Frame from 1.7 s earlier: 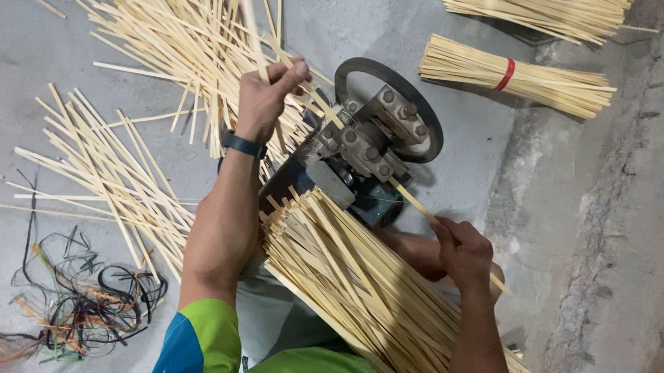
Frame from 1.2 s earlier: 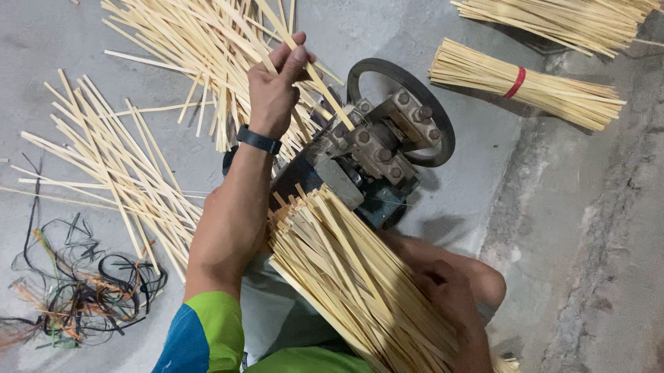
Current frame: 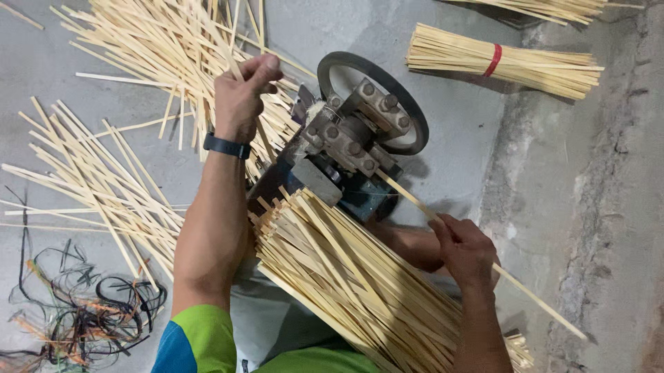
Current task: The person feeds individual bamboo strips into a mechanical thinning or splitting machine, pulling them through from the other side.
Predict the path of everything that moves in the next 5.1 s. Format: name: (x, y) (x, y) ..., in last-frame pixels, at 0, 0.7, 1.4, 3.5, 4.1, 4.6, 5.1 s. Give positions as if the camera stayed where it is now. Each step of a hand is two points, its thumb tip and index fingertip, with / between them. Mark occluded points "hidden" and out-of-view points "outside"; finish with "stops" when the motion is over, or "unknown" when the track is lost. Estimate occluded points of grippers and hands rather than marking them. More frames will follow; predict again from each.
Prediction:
bunch of thin bamboo strips: (234, 68) (237, 67) (163, 61) hidden hidden hidden hidden
bamboo strip: (456, 234) (268, 62) (206, 54) hidden hidden hidden hidden
bamboo strip: hidden hidden hidden hidden (366, 139) (310, 72) hidden
left hand: (275, 63)/(274, 66) (271, 61)/(271, 44) (188, 33)/(207, 51) (286, 58)/(296, 72) (208, 63)/(243, 46) (181, 46)/(186, 36) (60, 86)/(34, 72)
right hand: (435, 225)/(443, 217) (412, 273)/(410, 265) (420, 266)/(422, 253) unknown

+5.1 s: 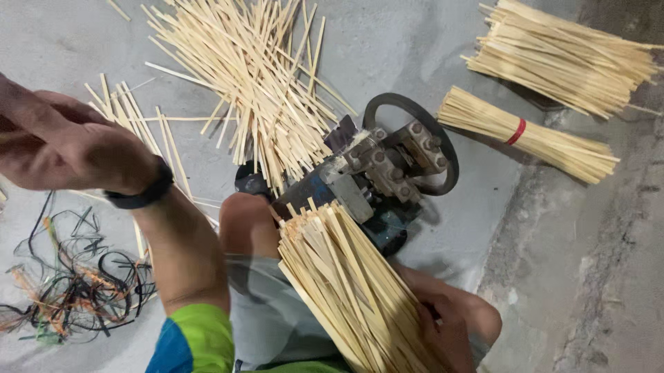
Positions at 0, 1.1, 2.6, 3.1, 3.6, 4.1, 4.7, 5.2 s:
bunch of thin bamboo strips: hidden hidden (294, 58) (300, 84) (292, 77) (263, 75) (263, 76) (293, 82)
bamboo strip: hidden hidden (476, 309) (367, 149) (319, 77) (291, 95) hidden hidden
bamboo strip: hidden hidden hidden hidden hidden (478, 305) (393, 193) (327, 82)
left hand: (150, 69)/(133, 53) (183, 173)/(156, 168) (301, 68)/(313, 66) (335, 86)/(331, 92) (320, 76)/(324, 70) (276, 60)/(293, 59) (291, 65)/(287, 65) (326, 80)/(328, 73)
right hand: (424, 306)/(423, 298) (466, 309)/(466, 308) (464, 299)/(470, 290) (434, 259)/(443, 248) (426, 317)/(424, 311) (479, 309)/(481, 303) (445, 270)/(454, 262) (419, 314)/(420, 312)

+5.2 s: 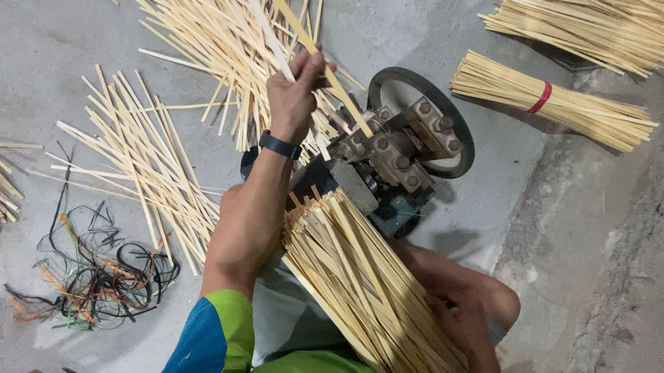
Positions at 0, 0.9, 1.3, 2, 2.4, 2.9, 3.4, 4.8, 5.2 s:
bunch of thin bamboo strips: (282, 62) (270, 59) (297, 68) (253, 58) (279, 62) (297, 69) (254, 64) (512, 177) (446, 137)
bamboo strip: hidden (494, 283) (367, 129) hidden hidden hidden hidden hidden hidden
bamboo strip: hidden hidden hidden (492, 295) (451, 233) (329, 67) (289, 82) hidden hidden
left hand: (318, 58)/(320, 48) (298, 48)/(305, 51) (339, 75)/(339, 70) (280, 46)/(289, 49) (315, 60)/(311, 67) (337, 68)/(337, 58) (273, 43)/(289, 45) (440, 176)/(459, 160) (410, 147)/(426, 127)
right hand: (430, 296)/(432, 293) (477, 272)/(486, 264) (461, 258)/(471, 253) (490, 291)/(489, 289) (461, 249)/(463, 242) (443, 285)/(441, 276) (500, 294)/(498, 293) (486, 257)/(505, 242) (502, 258)/(505, 253)

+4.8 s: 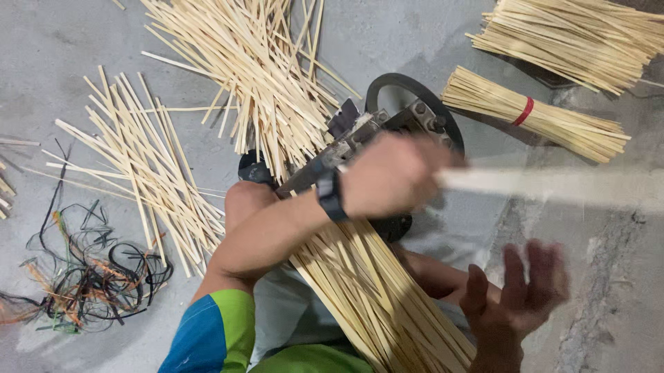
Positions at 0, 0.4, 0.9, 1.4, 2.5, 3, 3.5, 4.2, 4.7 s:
bunch of thin bamboo strips: (498, 180) (438, 142) (294, 77) (323, 79) (316, 78) (297, 73) (263, 65) (312, 79) (293, 72)
bamboo strip: hidden (512, 288) (474, 255) (343, 75) hidden hidden hidden hidden hidden
bamboo strip: hidden hidden hidden hidden (371, 135) (326, 79) hidden hidden hidden
bamboo strip: hidden hidden hidden hidden hidden hidden (478, 311) (368, 135) (324, 80)
left hand: (432, 180)/(450, 165) (405, 151)/(420, 133) (321, 75)/(325, 83) (349, 80)/(357, 90) (352, 87)/(349, 91) (322, 67)/(329, 62) (287, 57)/(289, 65) (349, 85)/(346, 88) (319, 65)/(327, 65)
right hand: (475, 256)/(492, 242) (488, 261)/(491, 256) (441, 221)/(442, 217) (441, 261)/(442, 253) (450, 246)/(453, 244) (424, 296)/(425, 291) (464, 298)/(467, 288) (455, 254)/(458, 252) (425, 298)/(424, 291)

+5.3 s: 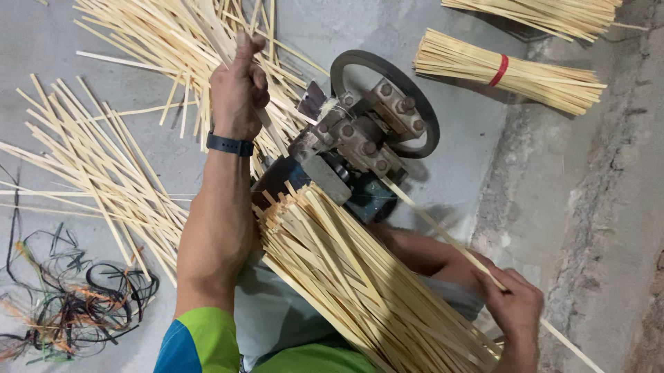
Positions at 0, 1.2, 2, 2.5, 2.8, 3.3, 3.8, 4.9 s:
bunch of thin bamboo strips: (224, 54) (209, 55) (220, 50) (258, 63) (251, 55) (220, 53) (260, 64) (199, 53)
bamboo strip: (492, 278) (248, 74) hidden hidden hidden hidden hidden hidden
bamboo strip: hidden (435, 276) (474, 258) (312, 93) (286, 64) hidden hidden hidden
bamboo strip: hidden hidden hidden hidden (445, 281) (480, 265) (335, 116) hidden
left hand: (239, 37)/(262, 46) (224, 36)/(246, 33) (249, 44)/(250, 50) (297, 60)/(303, 71) (278, 52)/(288, 60) (246, 39)/(259, 51) (302, 64)/(304, 71) (214, 31)/(227, 38)
right hand: (479, 269)/(487, 263) (428, 276)/(429, 267) (451, 236)/(452, 233) (432, 242)/(434, 236) (429, 272)/(432, 267) (449, 240)/(454, 233) (438, 235)/(440, 227) (424, 272)/(423, 261)

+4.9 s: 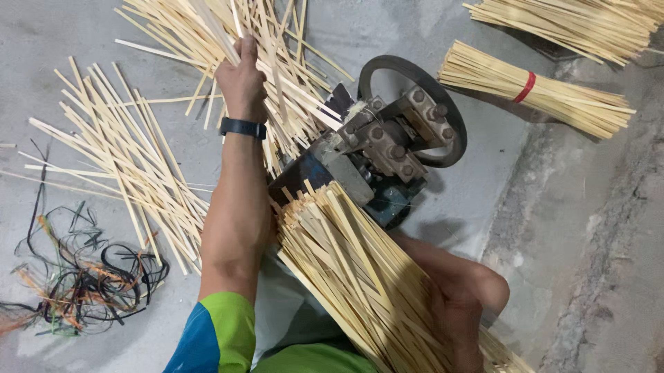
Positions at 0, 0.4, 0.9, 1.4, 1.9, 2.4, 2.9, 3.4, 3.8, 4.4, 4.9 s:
bunch of thin bamboo strips: (230, 52) (233, 50) (264, 55) (286, 63) (274, 61) (241, 48) (228, 47) (251, 51) (277, 62) (275, 60) (237, 52)
bamboo strip: hidden (494, 294) (507, 294) (358, 127) (314, 75) (276, 76) hidden hidden hidden hidden hidden
bamboo strip: hidden hidden hidden hidden hidden hidden (461, 291) (497, 293) (430, 212) (307, 62) hidden
bamboo strip: hidden hidden hidden hidden hidden hidden hidden hidden hidden (457, 293) (475, 289)
left hand: (247, 31)/(258, 39) (257, 35)/(265, 45) (298, 54)/(298, 59) (325, 68)/(327, 77) (304, 53)/(311, 50) (255, 37)/(277, 38) (243, 31)/(259, 41) (282, 41)/(290, 52) (320, 67)/(314, 66) (308, 58)/(314, 52) (259, 44)/(268, 56)
right hand: (433, 282)/(433, 271) (492, 287)/(492, 284) (480, 268)/(485, 261) (453, 247)/(458, 241) (430, 280)/(430, 273) (432, 285)/(432, 281) (477, 304)/(477, 303) (487, 282)/(490, 277) (456, 241)/(461, 232) (438, 280)/(440, 274) (475, 291)/(475, 288)

